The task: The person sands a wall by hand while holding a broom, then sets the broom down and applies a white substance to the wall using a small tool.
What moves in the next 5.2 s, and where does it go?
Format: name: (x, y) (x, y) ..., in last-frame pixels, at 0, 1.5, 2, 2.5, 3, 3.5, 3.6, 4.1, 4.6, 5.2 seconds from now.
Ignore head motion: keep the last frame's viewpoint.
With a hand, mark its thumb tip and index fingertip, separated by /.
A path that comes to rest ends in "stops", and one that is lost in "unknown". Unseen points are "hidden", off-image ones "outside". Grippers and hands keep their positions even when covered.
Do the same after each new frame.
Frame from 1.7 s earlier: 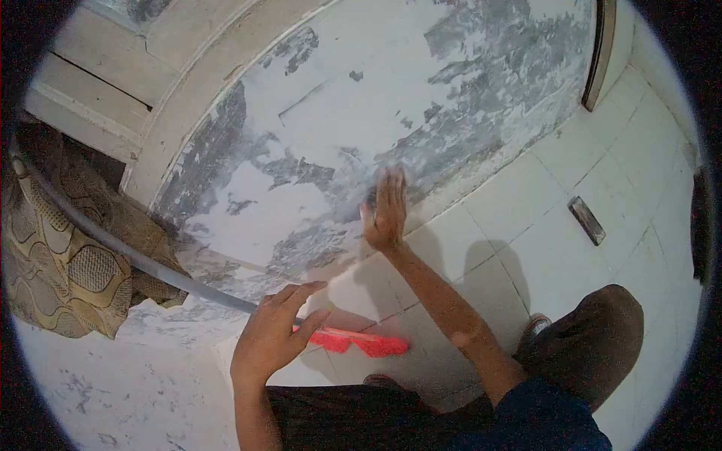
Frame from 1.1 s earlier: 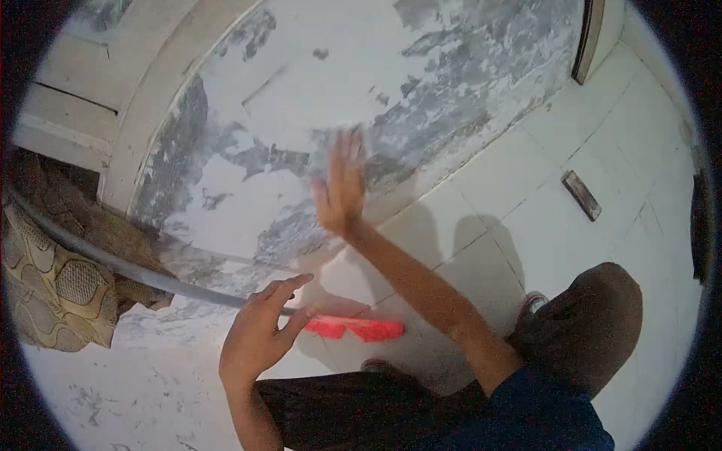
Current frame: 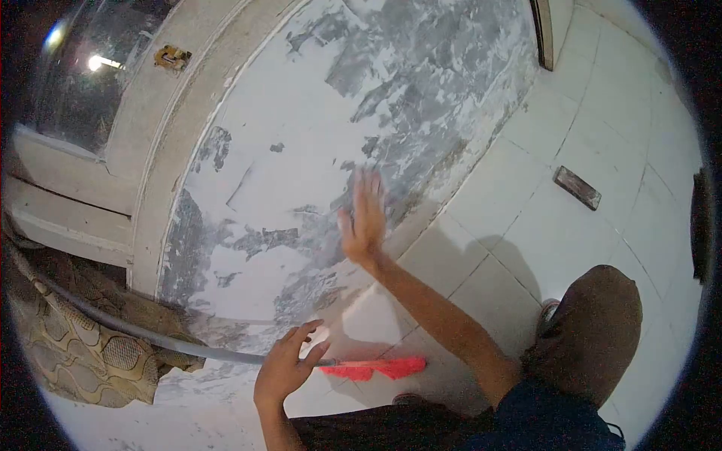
small gray piece of sandpaper: (365, 186) (331, 172) (368, 180) (390, 176) (393, 165) (380, 127) (382, 84) (358, 112) (371, 126) (395, 56)
left hand: (329, 346)/(320, 323) (335, 350)/(325, 324) (336, 350)/(324, 324) (330, 347)/(317, 323) (324, 336)/(311, 313) (322, 341)/(308, 317) (325, 347)/(312, 321) (325, 347)/(312, 319) (331, 335)/(320, 308) (335, 333)/(322, 306)
right hand: (341, 210)/(358, 172) (318, 208)/(321, 162) (347, 209)/(360, 167) (363, 194)/(381, 158) (373, 180)/(390, 146) (350, 153)/(370, 109) (340, 117)/(369, 71) (330, 145)/(349, 96) (347, 157)/(363, 111) (353, 89)/(384, 42)

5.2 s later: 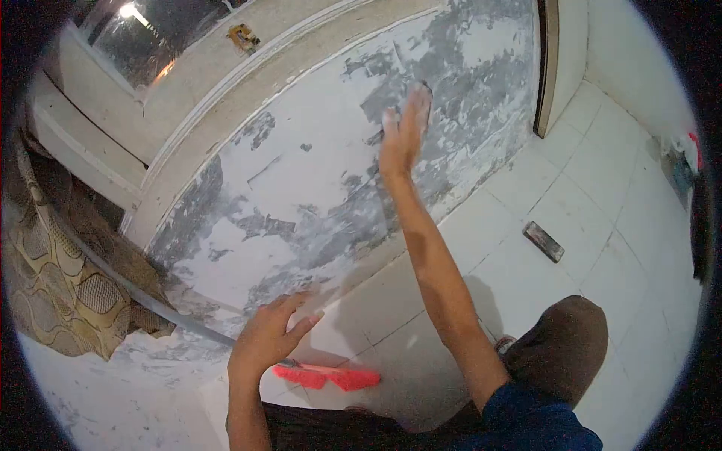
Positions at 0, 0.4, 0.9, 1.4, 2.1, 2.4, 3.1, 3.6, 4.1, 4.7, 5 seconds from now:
small gray piece of sandpaper: (419, 101) (392, 108) (360, 98) (342, 95) (359, 138) (341, 74) (393, 90) (396, 52) (375, 55) (369, 63) (350, 82)
left hand: (316, 320)/(306, 295) (317, 313)/(309, 292) (320, 317)/(310, 298) (319, 316)/(310, 295) (311, 317)/(300, 299) (311, 322)/(300, 302) (305, 321)/(292, 300) (307, 325)/(293, 304) (309, 326)/(297, 303) (309, 327)/(296, 304) (311, 322)/(300, 300)
right hand: (378, 118)/(414, 87) (359, 130)/(390, 95) (323, 139)/(354, 93) (303, 137)/(337, 92) (331, 173)/(352, 131) (311, 110)/(346, 64) (352, 106)/(384, 67) (354, 77)/(389, 39) (331, 86)/(369, 44) (331, 94)/(370, 52) (319, 118)/(349, 69)

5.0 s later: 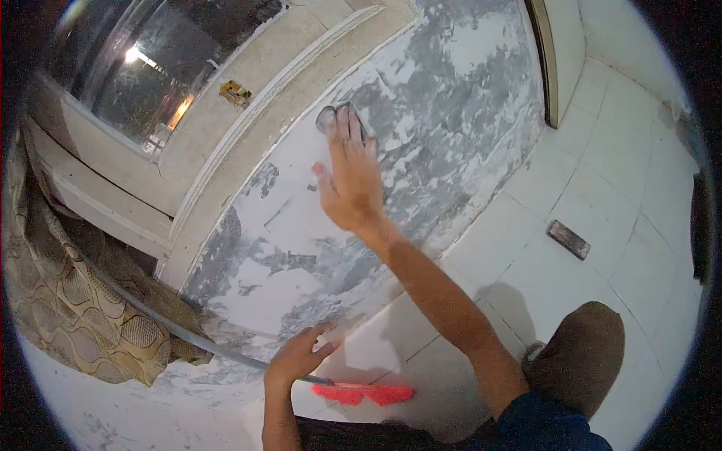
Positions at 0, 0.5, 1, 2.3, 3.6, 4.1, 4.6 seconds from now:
small gray piece of sandpaper: (338, 122) (372, 90) (403, 52) (344, 153) (338, 184) (343, 197) (342, 209)
right hand: (317, 160)/(335, 110) (344, 123)/(367, 80) (380, 75)/(398, 41) (326, 194)/(340, 145) (318, 222)/(327, 174) (328, 234)/(335, 192) (326, 247)/(331, 207)

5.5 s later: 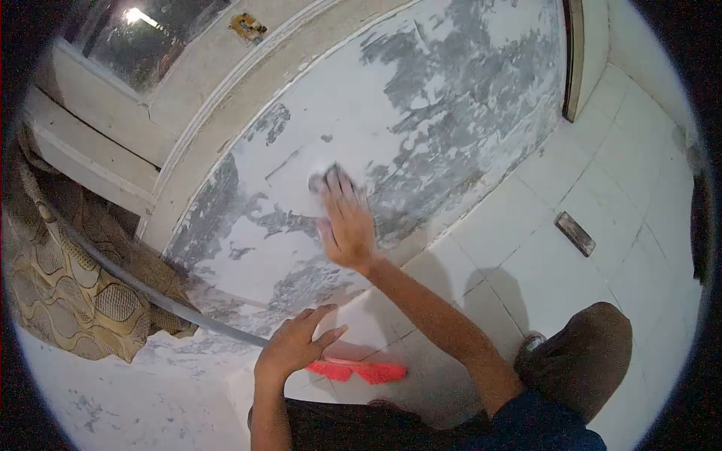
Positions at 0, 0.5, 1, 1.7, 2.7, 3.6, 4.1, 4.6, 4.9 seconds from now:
small gray piece of sandpaper: (332, 183) (337, 215) (333, 217) (373, 218) (327, 238) (327, 263) (307, 266) (293, 259) (281, 270)
left hand: (343, 332)/(333, 307) (341, 334)/(330, 309) (330, 338)/(321, 314) (325, 339)/(313, 314) (327, 342)/(317, 319) (310, 356)/(301, 331) stops
right hand: (326, 221)/(329, 177) (324, 247)/(330, 206) (319, 249)/(325, 211) (344, 239)/(370, 206) (312, 265)/(316, 233) (311, 291)/(305, 258) (299, 295)/(288, 264) (292, 288)/(279, 259) (292, 294)/(273, 270)

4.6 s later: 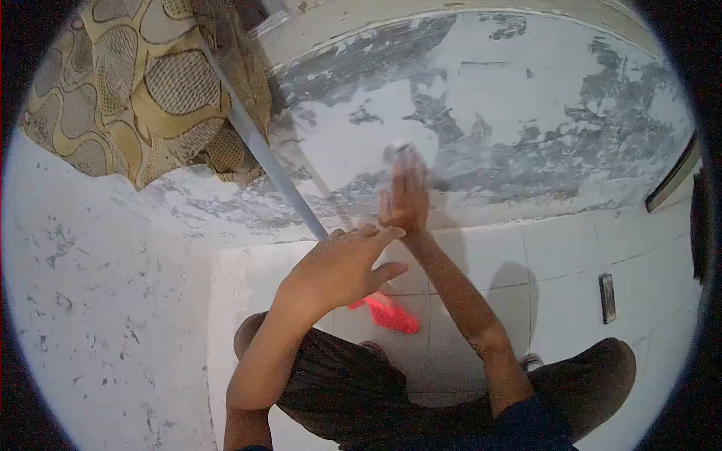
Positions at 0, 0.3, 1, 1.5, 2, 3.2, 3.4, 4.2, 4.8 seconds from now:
small gray piece of sandpaper: (403, 159) (376, 164) (419, 135) (406, 112) (353, 97) (355, 139) (412, 136) (396, 144) (462, 154)
right hand: (381, 187)/(390, 151) (371, 194)/(369, 159) (388, 169)/(397, 132) (379, 155)/(395, 112) (339, 146)/(336, 96) (355, 177)/(347, 133) (391, 170)/(405, 128) (373, 182)/(388, 140) (421, 176)/(454, 143)

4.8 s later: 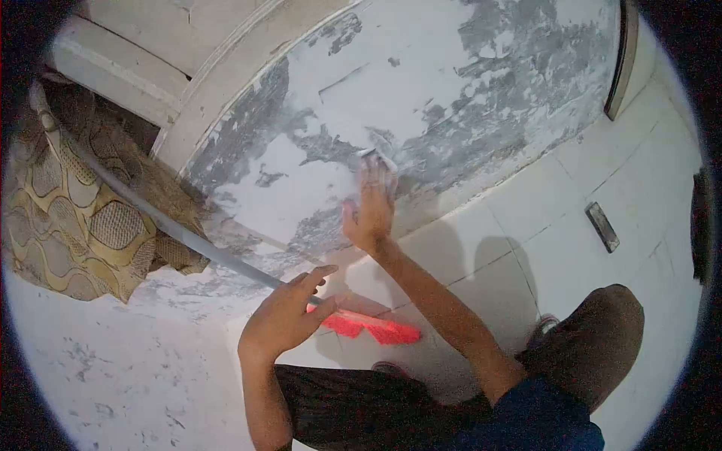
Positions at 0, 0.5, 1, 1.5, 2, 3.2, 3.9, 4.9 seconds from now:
small gray piece of sandpaper: (377, 166) (365, 168) (391, 153) (394, 137) (401, 138) (312, 121) (413, 97) (369, 118)
left hand: (343, 300)/(331, 271) (346, 304)/(334, 273) (339, 307)/(327, 275) (346, 302)/(333, 272) (347, 298)/(332, 268) (351, 298)/(337, 299) (350, 306)/(330, 306) (361, 306)/(339, 305)
right hand: (349, 203)/(364, 160) (334, 207)/(340, 163) (351, 190)/(370, 145) (368, 175)/(393, 126) (365, 182)/(381, 130) (306, 168)/(309, 114) (363, 133)/(406, 95) (352, 154)/(393, 118)

